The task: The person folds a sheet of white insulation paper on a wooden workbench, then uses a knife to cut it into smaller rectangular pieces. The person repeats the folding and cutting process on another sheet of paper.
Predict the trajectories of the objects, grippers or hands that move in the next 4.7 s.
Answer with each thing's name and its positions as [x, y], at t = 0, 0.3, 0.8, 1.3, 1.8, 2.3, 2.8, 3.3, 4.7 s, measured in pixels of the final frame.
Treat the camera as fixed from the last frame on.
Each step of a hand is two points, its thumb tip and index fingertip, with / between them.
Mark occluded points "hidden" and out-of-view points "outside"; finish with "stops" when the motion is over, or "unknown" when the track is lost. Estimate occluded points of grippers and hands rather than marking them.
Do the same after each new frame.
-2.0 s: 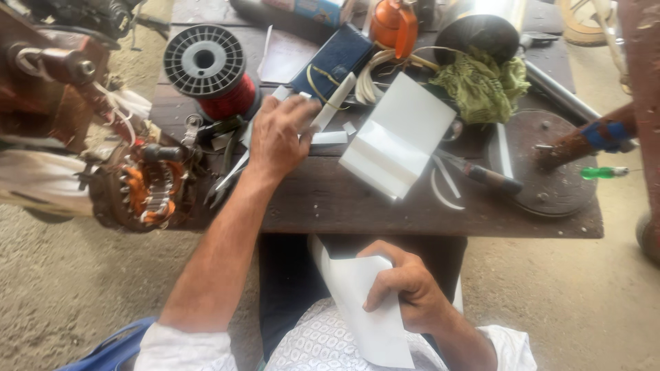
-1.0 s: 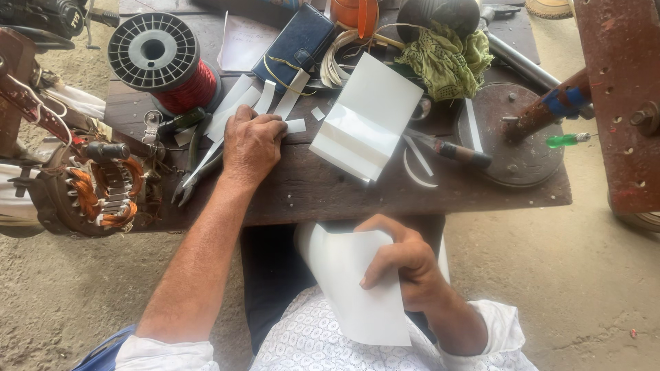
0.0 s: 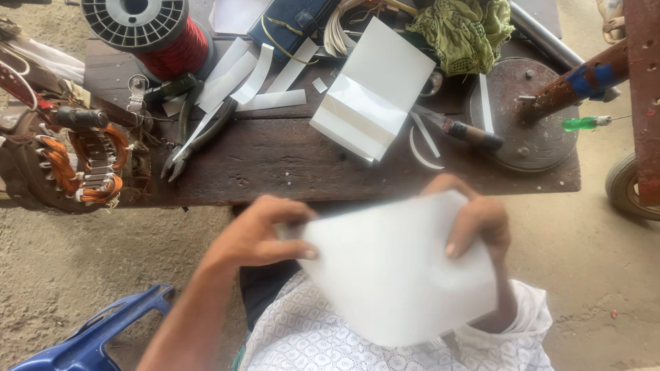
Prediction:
smooth white insulation paper sheet: [394, 268] [345, 248] [292, 213] [293, 184] [312, 199] [316, 193] [303, 202] [348, 185] [343, 172]
creased white insulation paper sheet: [372, 91] [372, 91] [372, 91] [372, 91] [372, 91] [374, 82] [312, 112] [237, 254] [265, 241]
left hand: [313, 245]/[319, 233] [235, 266]/[240, 256] [213, 249]/[213, 229] [273, 208]/[256, 195] [309, 147]/[293, 125] [333, 99]/[309, 70] [276, 127]/[283, 95] [151, 188]/[163, 187] [316, 152]/[305, 124]
right hand: [466, 259]/[447, 250] [429, 227]/[418, 214] [399, 165]/[378, 142] [336, 170]/[343, 151] [356, 176]/[359, 172] [363, 177]/[367, 171] [364, 183]/[369, 179] [369, 187]/[371, 178] [367, 136]/[364, 129]

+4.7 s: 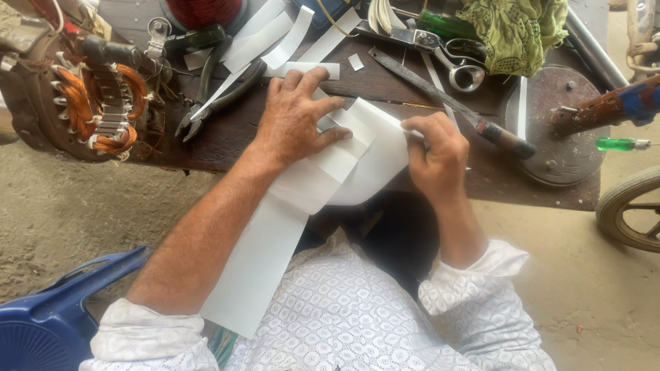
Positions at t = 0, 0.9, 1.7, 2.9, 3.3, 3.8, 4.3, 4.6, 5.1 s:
smooth white insulation paper sheet: [373, 163] [362, 176] [360, 179] [346, 186] stops
creased white insulation paper sheet: [280, 222] [296, 217] [288, 200] [270, 178] [271, 178] [275, 179] [277, 180] stops
left hand: [347, 137]/[340, 107] [345, 127]/[316, 78] [350, 115]/[340, 65] [350, 88]/[341, 72] [351, 82]/[345, 73] [350, 83]/[344, 75] stops
right hand: [407, 129]/[405, 122] [373, 143]/[365, 128] [371, 135]/[370, 121] [364, 135]/[363, 118] [361, 138]/[362, 117] [359, 142]/[357, 120] [360, 143]/[357, 124] stops

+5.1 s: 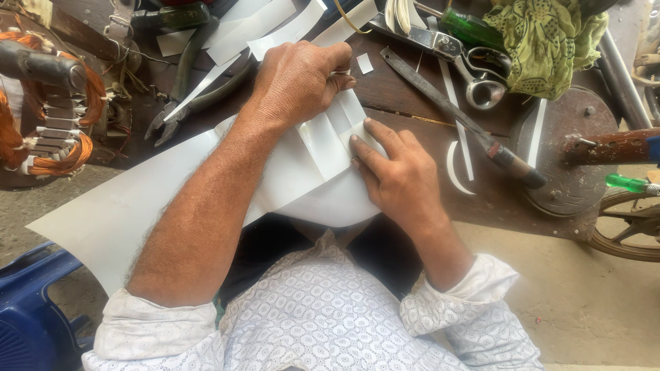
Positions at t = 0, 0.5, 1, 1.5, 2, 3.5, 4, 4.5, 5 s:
smooth white insulation paper sheet: [335, 204] [334, 205] [335, 208] [328, 193] [344, 206] [288, 187] [286, 186] [301, 194] [319, 231]
creased white insulation paper sheet: [263, 179] [264, 181] [262, 177] [274, 130] [294, 49] stops
right hand: [356, 160]/[354, 141] [354, 161]/[353, 143] [356, 163]/[354, 146] [364, 162]/[362, 149] [371, 162]/[365, 150] [369, 156]/[360, 135] [368, 155]/[360, 135] [386, 180]/[382, 170] [425, 282]/[424, 266]

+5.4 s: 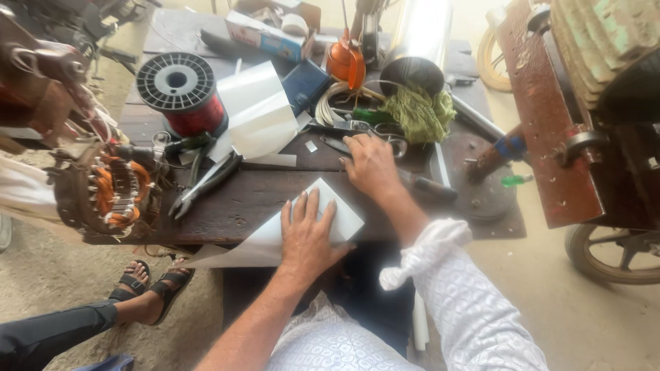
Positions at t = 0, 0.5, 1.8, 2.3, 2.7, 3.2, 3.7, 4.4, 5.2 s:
smooth white insulation paper sheet: [284, 232] [270, 184] [275, 175] [273, 182] [271, 187] [278, 181] [274, 179] [280, 183] [283, 183]
long knife with dark handle: [397, 173] [380, 127] [389, 108] [402, 126] [410, 138] [424, 137] [422, 130] [415, 142] [409, 228]
left hand: [351, 249]/[332, 203] [338, 214]/[333, 161] [329, 205]/[326, 159] [333, 211]/[332, 162] [335, 212]/[330, 161] [334, 208]/[331, 162] [348, 211]/[328, 161] [346, 188]/[330, 166] [347, 183]/[332, 166]
right hand: [340, 159]/[344, 138] [350, 123]/[344, 112] [331, 127]/[331, 122] [333, 126]/[335, 122] [350, 153]/[342, 150] [382, 184]/[365, 177] [374, 162]/[368, 161] [420, 145]/[414, 138] [413, 233]/[417, 221]

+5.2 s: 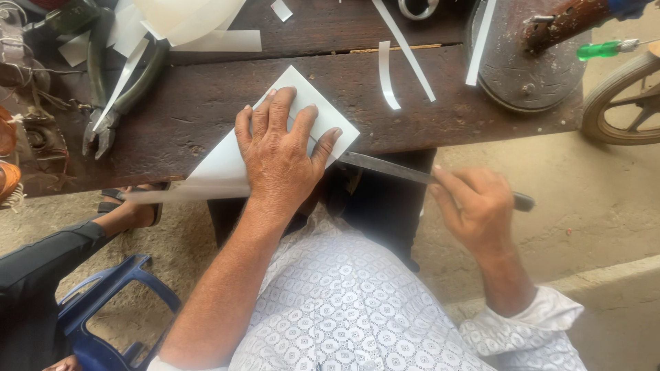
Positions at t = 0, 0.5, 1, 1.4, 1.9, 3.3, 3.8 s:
smooth white insulation paper sheet: [253, 149] [254, 146] [257, 138] [255, 136] [253, 135] [226, 193] [148, 323]
long knife with dark handle: [425, 178] [422, 163] [403, 153] [386, 130] [349, 80] [386, 30] [386, 30]
left hand: [338, 134]/[314, 113] [340, 138]/[320, 108] [338, 141]/[324, 112] [339, 140]/[325, 113] [339, 139]/[325, 111] [219, 196]/[213, 185] [138, 333]/[120, 323]
right hand: [431, 186]/[436, 170] [424, 170]/[434, 157] [404, 161]/[420, 156] [382, 137]/[400, 131] [347, 93]/[364, 91] [341, 138]/[328, 127] [340, 133]/[332, 121]

